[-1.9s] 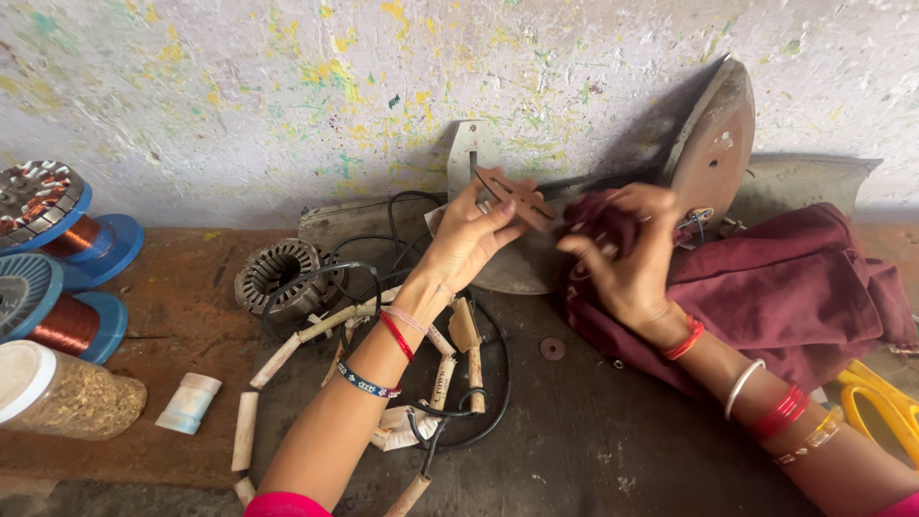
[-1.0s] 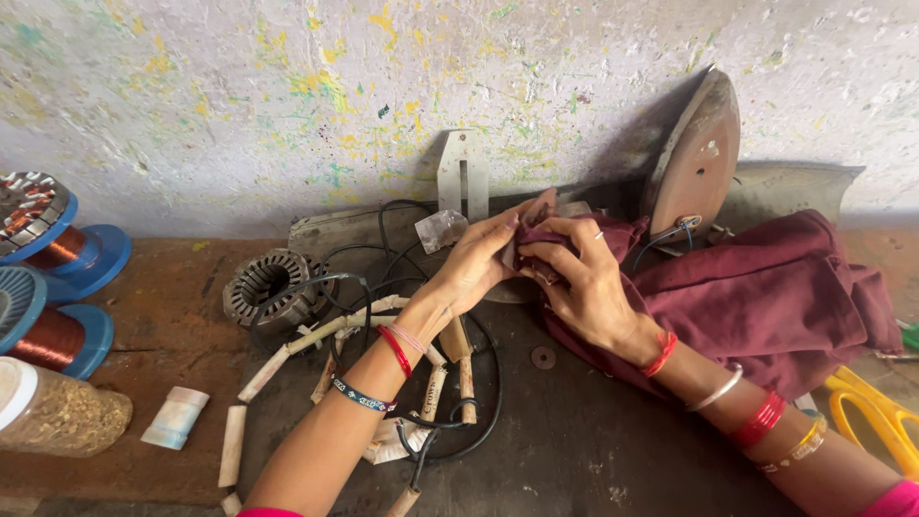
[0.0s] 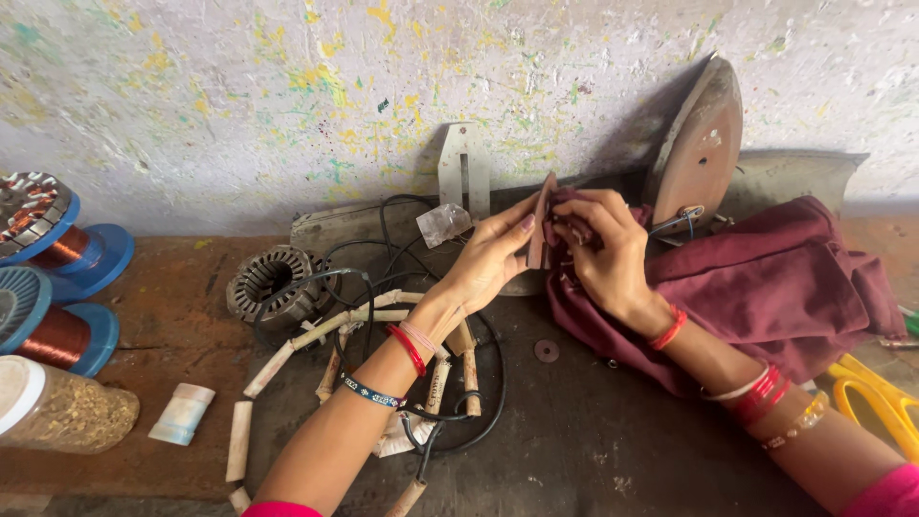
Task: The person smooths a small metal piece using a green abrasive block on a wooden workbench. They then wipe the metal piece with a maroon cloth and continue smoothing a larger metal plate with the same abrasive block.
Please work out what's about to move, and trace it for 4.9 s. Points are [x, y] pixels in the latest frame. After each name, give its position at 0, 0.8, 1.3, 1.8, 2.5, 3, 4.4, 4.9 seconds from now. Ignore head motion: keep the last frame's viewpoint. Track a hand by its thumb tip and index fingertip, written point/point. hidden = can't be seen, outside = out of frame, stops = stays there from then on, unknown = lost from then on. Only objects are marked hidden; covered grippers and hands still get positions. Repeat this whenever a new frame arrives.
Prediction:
small rusty slotted metal plate: [541, 223] [541, 216] [539, 212] [553, 218] [548, 246] [523, 202] [526, 210] [553, 257]
left hand: [531, 220]/[551, 190] [523, 215]/[553, 196] [522, 212]/[548, 191] [538, 225]/[559, 197] [546, 240]/[561, 205] [510, 205]/[526, 179] [523, 222]/[514, 173] [557, 272]/[564, 217]
right hand: [563, 234]/[557, 210] [565, 254]/[552, 234] [550, 271]/[542, 256] [566, 262]/[557, 241] [569, 242]/[574, 218] [556, 269]/[557, 249] [564, 238]/[572, 214] [578, 230]/[579, 206]

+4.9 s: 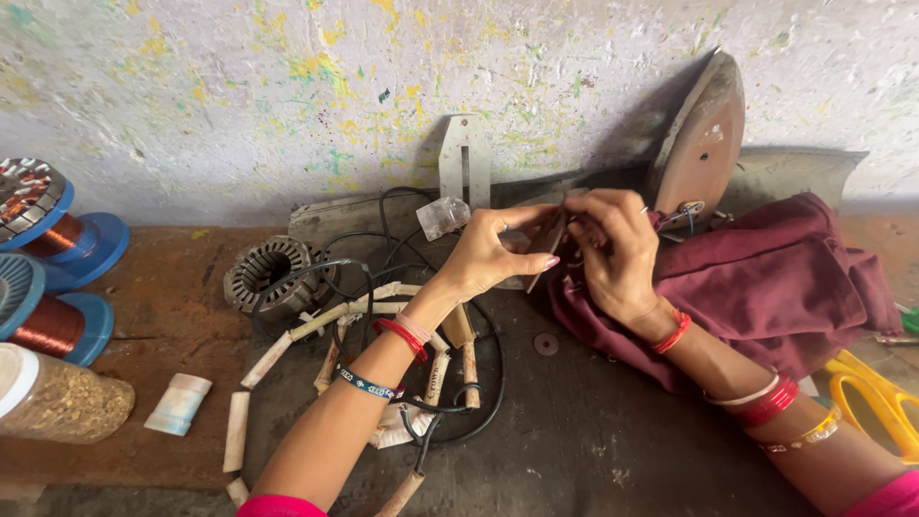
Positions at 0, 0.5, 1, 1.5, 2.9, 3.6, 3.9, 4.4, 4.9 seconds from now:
small rusty slotted metal plate: [549, 248] [543, 252] [520, 207] [553, 246] [512, 201] [525, 213] [524, 220] [524, 225] [529, 237]
maroon cloth: [740, 287] [746, 286] [745, 285] [740, 283] [744, 290] [825, 285] [803, 311] [801, 262] [801, 262]
left hand: [552, 264]/[559, 209] [544, 266]/[555, 208] [519, 219]/[522, 172] [550, 261]/[565, 209] [508, 202]/[506, 168] [527, 221]/[513, 178] [528, 239]/[507, 194] [536, 253]/[515, 200] [528, 259]/[522, 199]
right hand: [574, 222]/[575, 197] [570, 232]/[568, 207] [546, 257]/[542, 219] [573, 222]/[584, 203] [564, 232]/[584, 209] [803, 151]/[813, 145] [700, 198]/[714, 160] [534, 269]/[534, 188] [540, 271]/[536, 196]

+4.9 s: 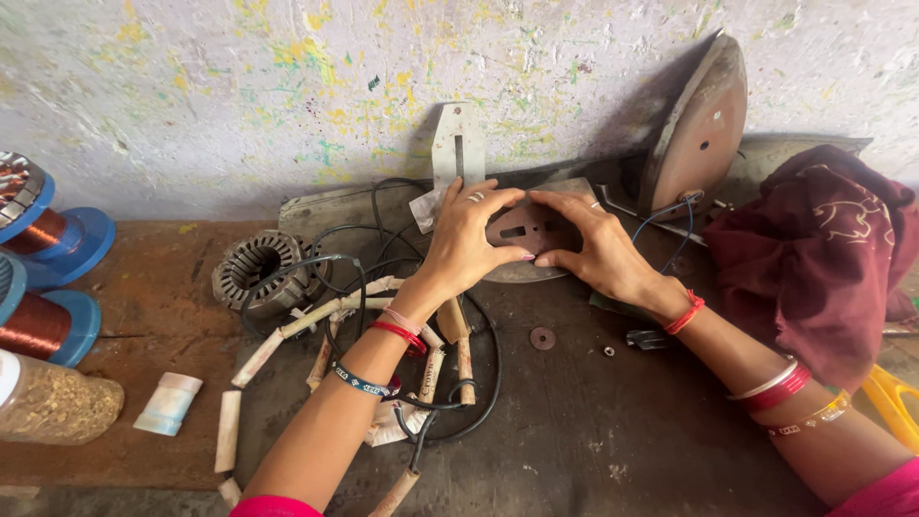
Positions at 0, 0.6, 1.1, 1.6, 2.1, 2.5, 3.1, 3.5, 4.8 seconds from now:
small rusty slotted metal plate: [528, 231] [530, 232] [528, 231] [528, 231] [528, 231] [530, 230] [513, 208] [517, 228] [685, 290]
green abrasive block: [610, 303] [610, 303] [610, 303] [610, 303] [601, 274] [593, 252] [582, 219] [575, 226] [626, 231]
left hand: [527, 255]/[521, 192] [531, 258]/[522, 192] [506, 200]/[497, 169] [504, 212]/[506, 195] [538, 266]/[513, 201] [532, 254]/[514, 206] [508, 210]/[485, 219] [511, 206]/[493, 218] [535, 426]/[649, 342]
right hand: [540, 266]/[535, 189] [548, 261]/[541, 187] [568, 216]/[565, 186] [585, 253]/[581, 240] [611, 286]/[602, 275] [608, 187]/[613, 175] [575, 219]/[580, 208] [551, 225]/[559, 190] [608, 218]/[605, 204]

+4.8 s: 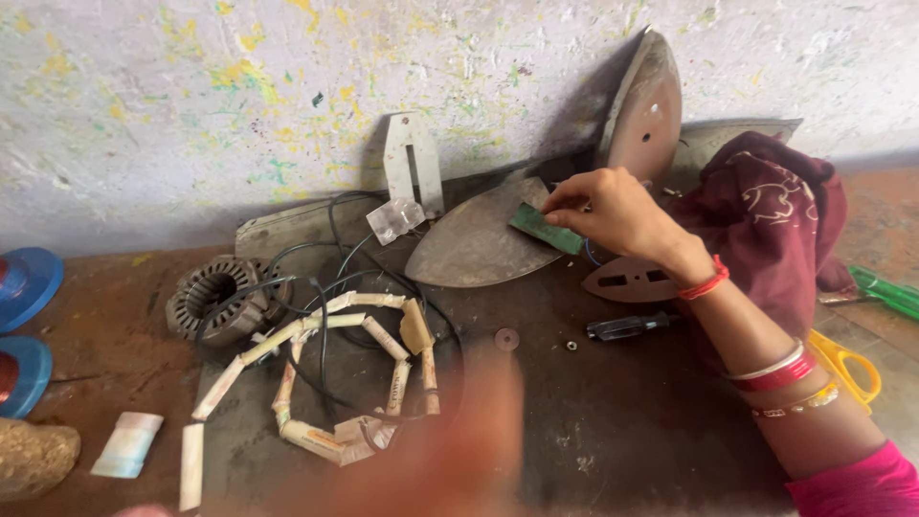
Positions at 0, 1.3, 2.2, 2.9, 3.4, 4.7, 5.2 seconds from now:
green abrasive block: [546, 228] [521, 216] hidden [446, 267] hidden hidden [435, 245]
left hand: [405, 409]/[527, 328] [475, 299]/[449, 220] [470, 288]/[434, 188] [466, 296]/[424, 187] [467, 307]/[432, 195] [465, 304]/[435, 193] [451, 286]/[426, 195]
right hand: [553, 216]/[550, 203] [525, 228]/[522, 213] [464, 328]/[450, 254] [461, 343]/[458, 252] [448, 347]/[430, 260] [456, 343]/[439, 258] [459, 332]/[444, 248]

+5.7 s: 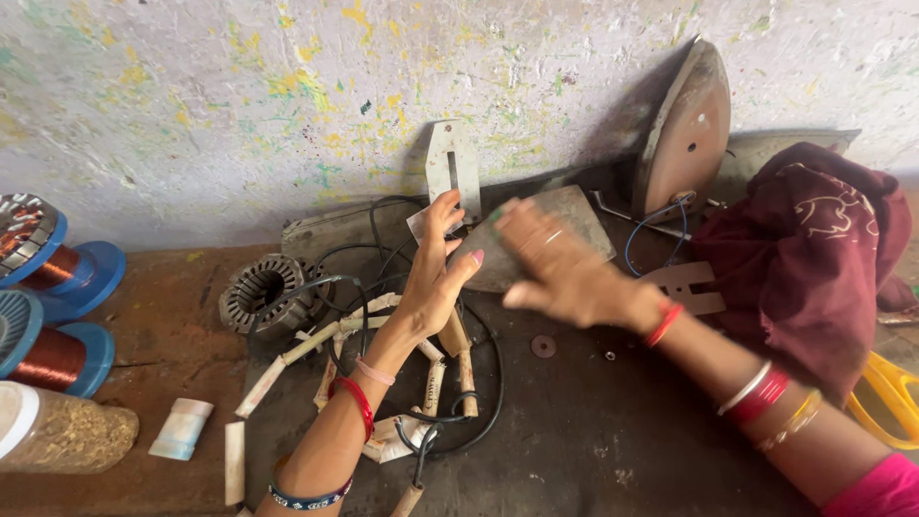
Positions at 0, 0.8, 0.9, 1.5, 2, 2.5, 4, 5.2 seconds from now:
green abrasive block: [498, 217] [506, 263] [507, 269] [471, 252] [464, 254] [461, 261] [560, 215] [557, 213]
left hand: [478, 257]/[454, 192] [489, 256]/[467, 195] [487, 253]/[465, 195] [487, 251]/[467, 195] [489, 253]/[466, 197] [479, 253]/[457, 192] [506, 298]/[479, 209] [499, 289]/[477, 213]
right hand: [510, 301]/[507, 220] [504, 324]/[508, 235] [480, 377]/[464, 281] [492, 349]/[478, 259] [489, 345]/[478, 255] [482, 353]/[472, 261] [589, 241]/[554, 212] [571, 243]/[556, 223]

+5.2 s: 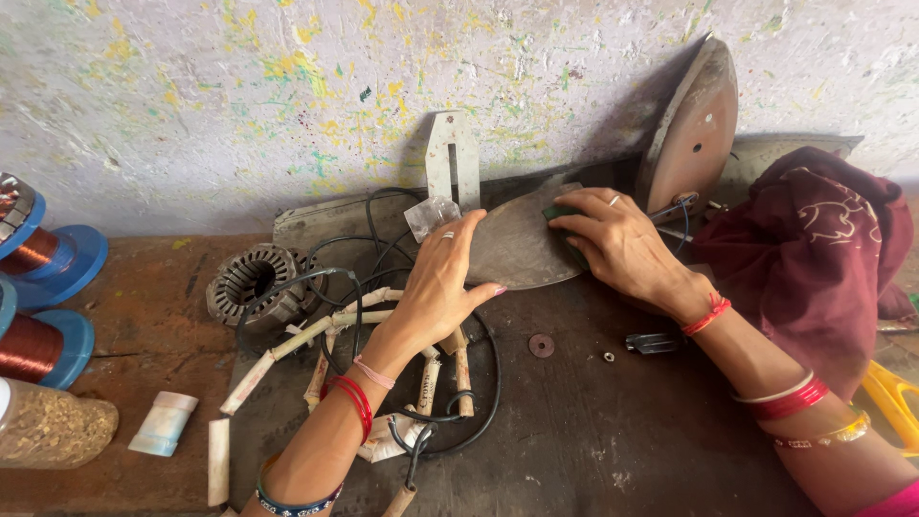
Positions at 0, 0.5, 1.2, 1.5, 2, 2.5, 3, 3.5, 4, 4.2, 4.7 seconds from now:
green abrasive block: [559, 213] [564, 217] hidden hidden hidden [464, 235] [527, 237] [589, 240] [585, 243] [526, 263] [607, 234]
left hand: [499, 289]/[477, 212] [493, 293]/[472, 211] [486, 288]/[445, 181] [490, 294]/[439, 189] [494, 295]/[441, 189] [492, 296]/[442, 190] [487, 282]/[440, 191] [483, 263]/[463, 241] [479, 275]/[455, 214] [475, 276]/[452, 207] [470, 274]/[451, 207]
right hand: [573, 243]/[558, 223] [573, 243]/[556, 197] [462, 274]/[437, 253] [526, 221]/[509, 203] [484, 265]/[459, 232] [497, 282]/[464, 241] [512, 261]/[493, 231] [581, 254]/[567, 219] [581, 262]/[563, 218] [526, 285]/[513, 243] [600, 251]/[590, 222]

